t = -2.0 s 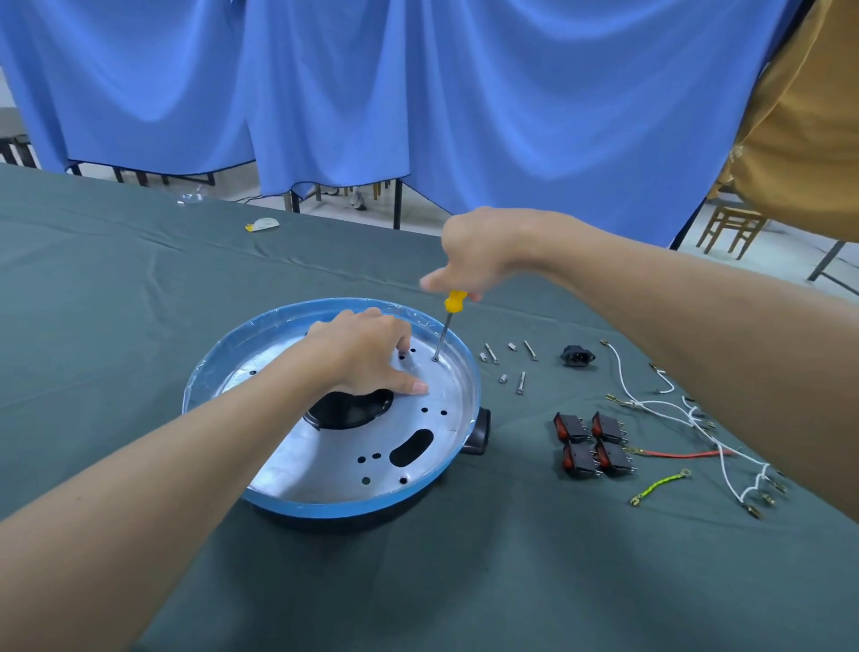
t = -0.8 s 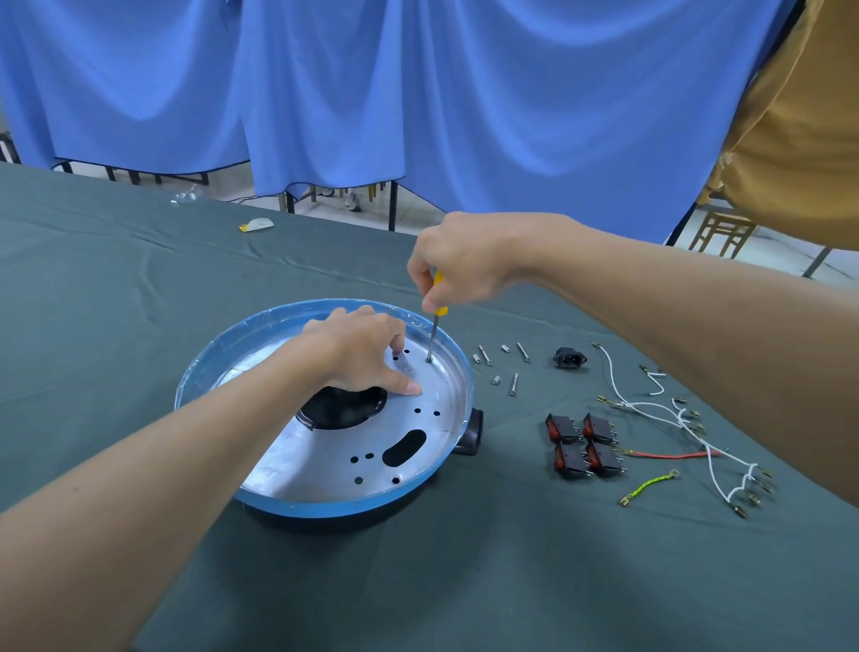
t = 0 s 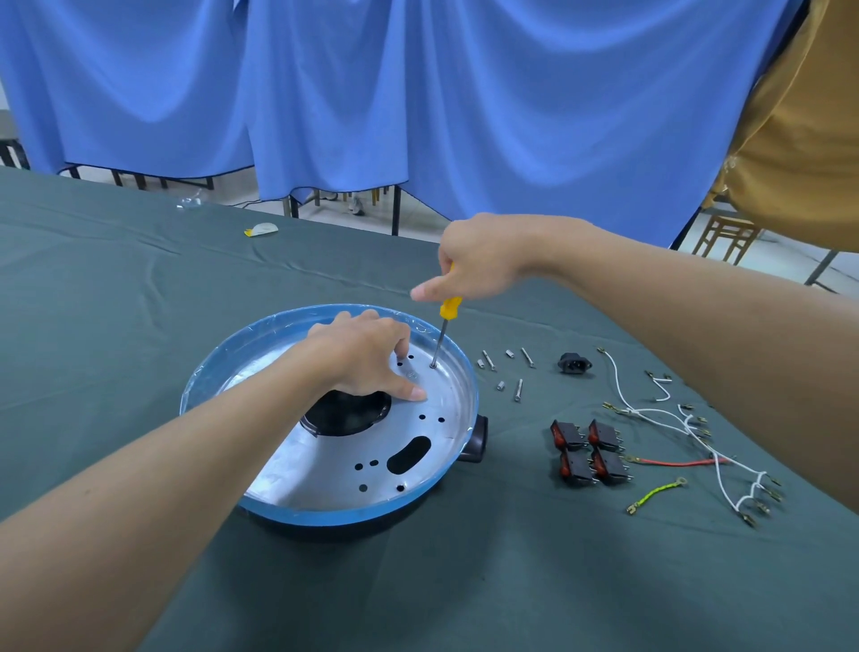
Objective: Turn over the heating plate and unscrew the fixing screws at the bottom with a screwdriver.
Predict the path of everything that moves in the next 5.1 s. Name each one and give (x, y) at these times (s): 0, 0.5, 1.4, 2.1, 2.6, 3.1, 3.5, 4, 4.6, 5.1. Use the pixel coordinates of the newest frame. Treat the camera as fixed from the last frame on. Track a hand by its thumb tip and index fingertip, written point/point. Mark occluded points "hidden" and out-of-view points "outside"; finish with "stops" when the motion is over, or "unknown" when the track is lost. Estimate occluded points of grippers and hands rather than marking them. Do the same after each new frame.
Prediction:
left hand: (427, 392)/(402, 359) (428, 391)/(401, 359) (429, 388)/(404, 356) (426, 387)/(401, 361) (427, 388)/(400, 361) (406, 356)/(366, 331) (423, 363)/(349, 330) (420, 360)/(330, 335) (420, 362)/(338, 335) (418, 359)/(341, 333)
right hand: (416, 294)/(469, 297) (444, 312)/(454, 311) (426, 302)/(479, 301) (409, 325)/(469, 320) (442, 321)/(439, 321) (433, 298)/(454, 285) (427, 284)/(475, 299) (428, 293)/(465, 296) (440, 305)/(460, 314) (424, 312)/(450, 313)

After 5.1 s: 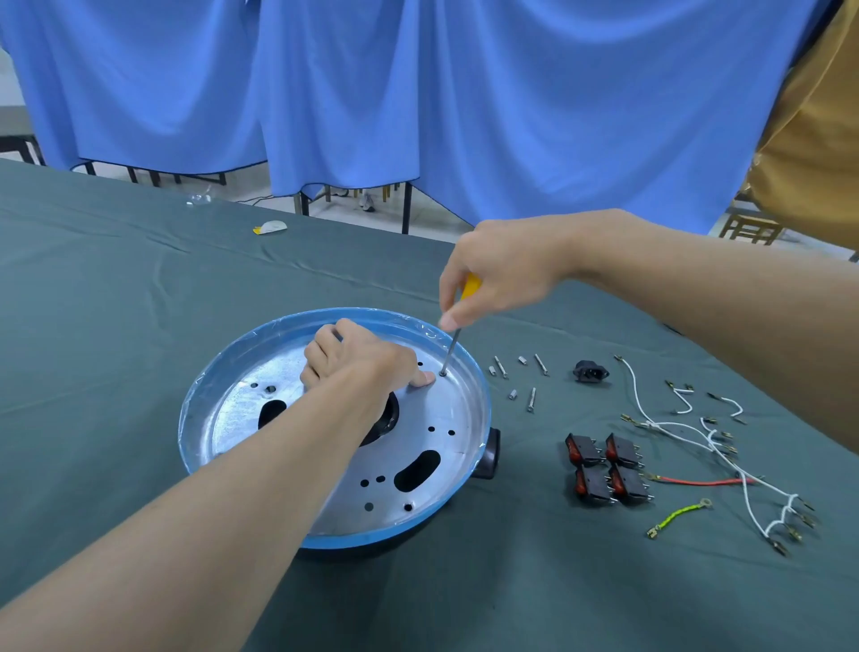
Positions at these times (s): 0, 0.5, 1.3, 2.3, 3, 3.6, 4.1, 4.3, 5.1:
right hand: (435, 319)/(462, 320) (432, 313)/(451, 301) (439, 277)/(494, 279) (443, 287)/(455, 291) (436, 283)/(462, 293) (443, 280)/(460, 281) (443, 280)/(461, 284) (425, 283)/(470, 290) (451, 282)/(461, 290)

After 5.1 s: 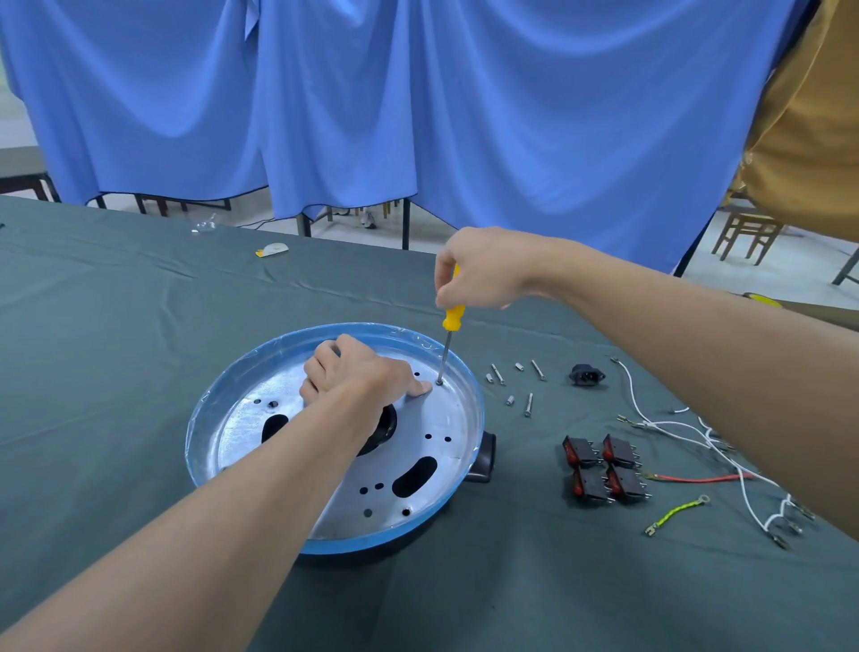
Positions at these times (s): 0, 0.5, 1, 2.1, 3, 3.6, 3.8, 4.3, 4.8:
yellow-handled screwdriver: (452, 321) (453, 321) (450, 319) (447, 321) (452, 321) (452, 320) (452, 321) (453, 319) (471, 278)
right hand: (441, 295)/(452, 302) (415, 281)/(473, 295) (436, 292)/(442, 300) (414, 287)/(456, 302) (425, 296)/(456, 302) (437, 294)/(453, 296) (439, 284)/(467, 296) (435, 295)/(450, 301) (443, 245)/(472, 247)

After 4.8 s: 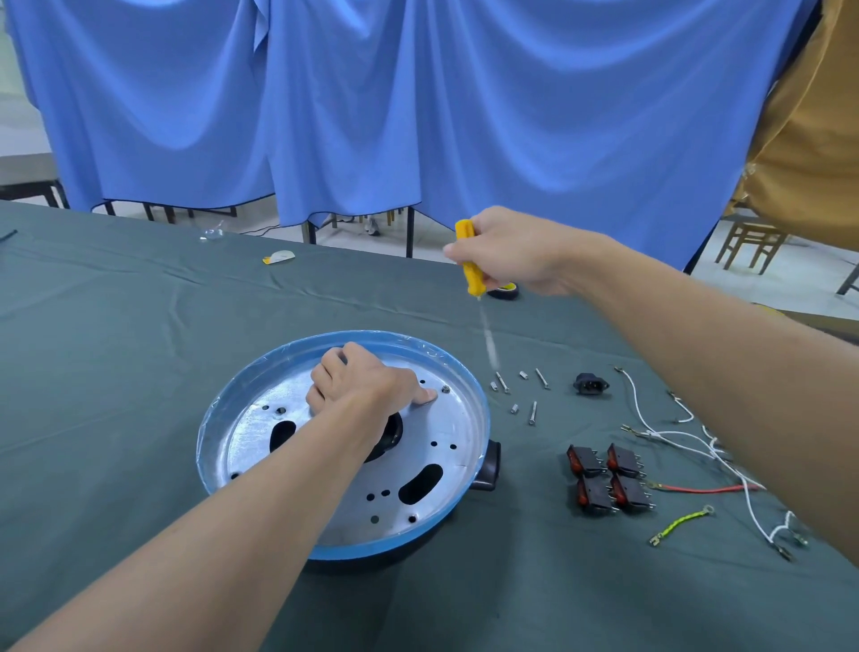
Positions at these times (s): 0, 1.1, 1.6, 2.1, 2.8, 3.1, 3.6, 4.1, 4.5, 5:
yellow-handled screwdriver: (476, 288) (468, 347) (461, 343) (464, 353) (462, 354) (472, 345) (473, 345) (469, 346) (468, 343) (529, 332)
long silver screw: (444, 390) hidden hidden hidden hidden (441, 388) (443, 388) (445, 389) (445, 383) (465, 395)
right hand: (449, 255)/(477, 257) (455, 388)/(458, 373) (457, 385)/(456, 374) (455, 383)/(445, 379) (453, 375)/(437, 386) (450, 372)/(460, 369) (447, 377)/(464, 372) (454, 378)/(454, 374) (454, 373)/(448, 372) (512, 359)/(506, 357)

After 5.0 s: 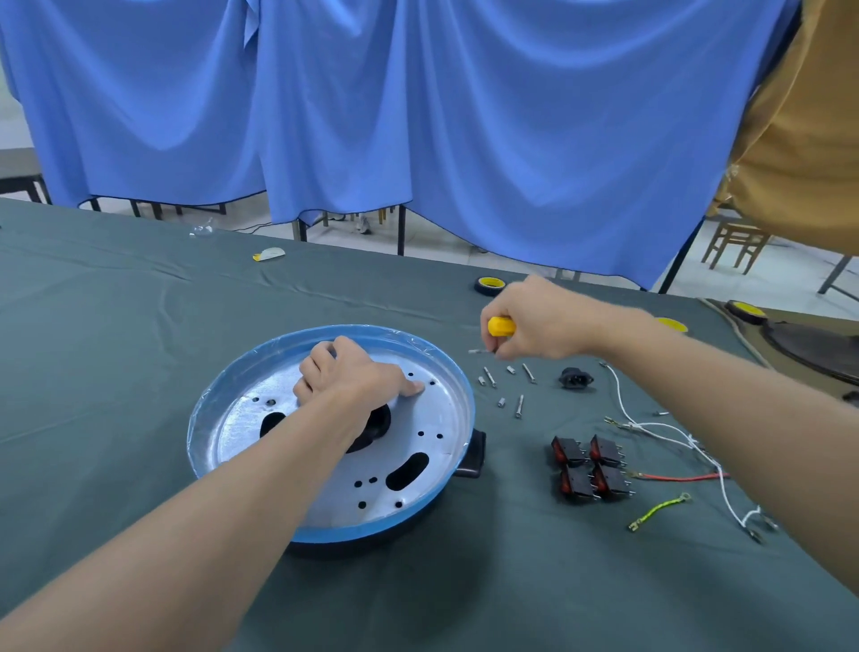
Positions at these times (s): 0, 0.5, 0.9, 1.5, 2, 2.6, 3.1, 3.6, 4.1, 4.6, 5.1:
yellow-handled screwdriver: (517, 327) (511, 395) (515, 385) (481, 376) (512, 354) (505, 348) (498, 358) (509, 382) (525, 377) (459, 372) (456, 368)
round blue metal plate: (333, 429) (325, 423) (313, 409) (307, 399) (388, 305) (428, 306) (419, 315) stops
black plastic ring base: (340, 457) (340, 457) (340, 457) (340, 457) (340, 457) (340, 457) (311, 408) (308, 420) (269, 410) (284, 405) (284, 412)
long silver screw: (455, 390) (473, 401) (475, 402) stops
left hand: (420, 374)/(354, 349) (415, 373)/(354, 348) (410, 368)/(357, 343) (392, 357)/(334, 384) (402, 303)/(368, 307) (433, 359)/(381, 313) (427, 358)/(388, 340) (452, 448)/(425, 426) (401, 332)/(378, 342) (410, 395)/(387, 379) (408, 423)/(384, 403)
right hand: (501, 353)/(494, 352) (486, 414)/(489, 411) (451, 368)/(463, 396) (440, 366)/(450, 364) (497, 329)/(484, 326) (504, 325)/(487, 318) (484, 336)/(482, 330) (480, 358)/(480, 357) (486, 335)/(487, 349) (438, 392)/(439, 386) (449, 382)/(450, 381)

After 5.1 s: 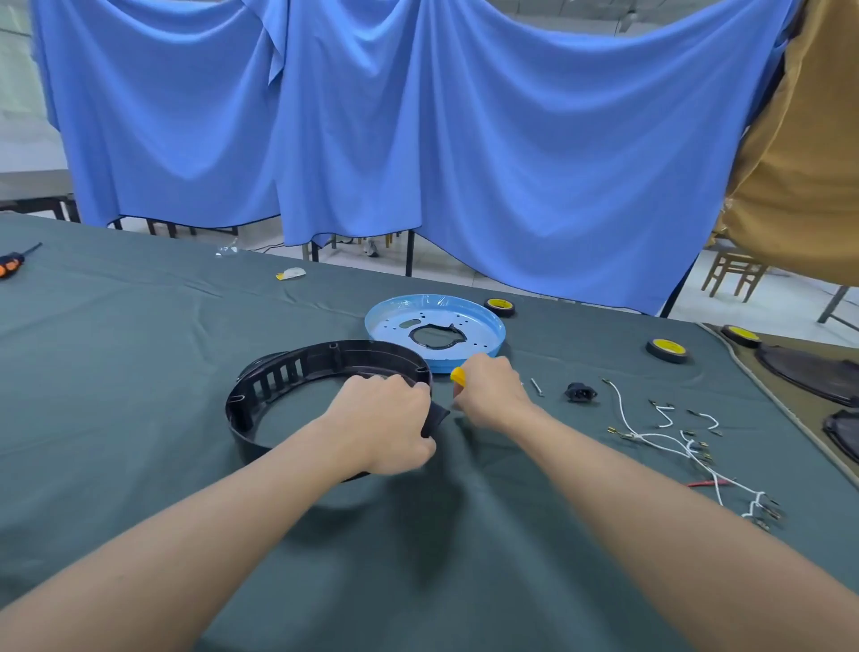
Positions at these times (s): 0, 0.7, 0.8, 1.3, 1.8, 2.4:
yellow-handled screwdriver: (470, 379) (496, 374) (511, 360) (532, 456) (531, 477) (542, 479)
left hand: (428, 426)/(408, 407) (466, 447)/(428, 420) (469, 448)/(429, 419) (464, 449)/(425, 427) (458, 453)/(443, 451) (461, 486)/(450, 491)
right hand: (463, 392)/(464, 392) (474, 380)/(491, 380) (493, 362)/(504, 361) (456, 475)/(502, 466) (476, 500)/(508, 488) (494, 492)/(538, 504)

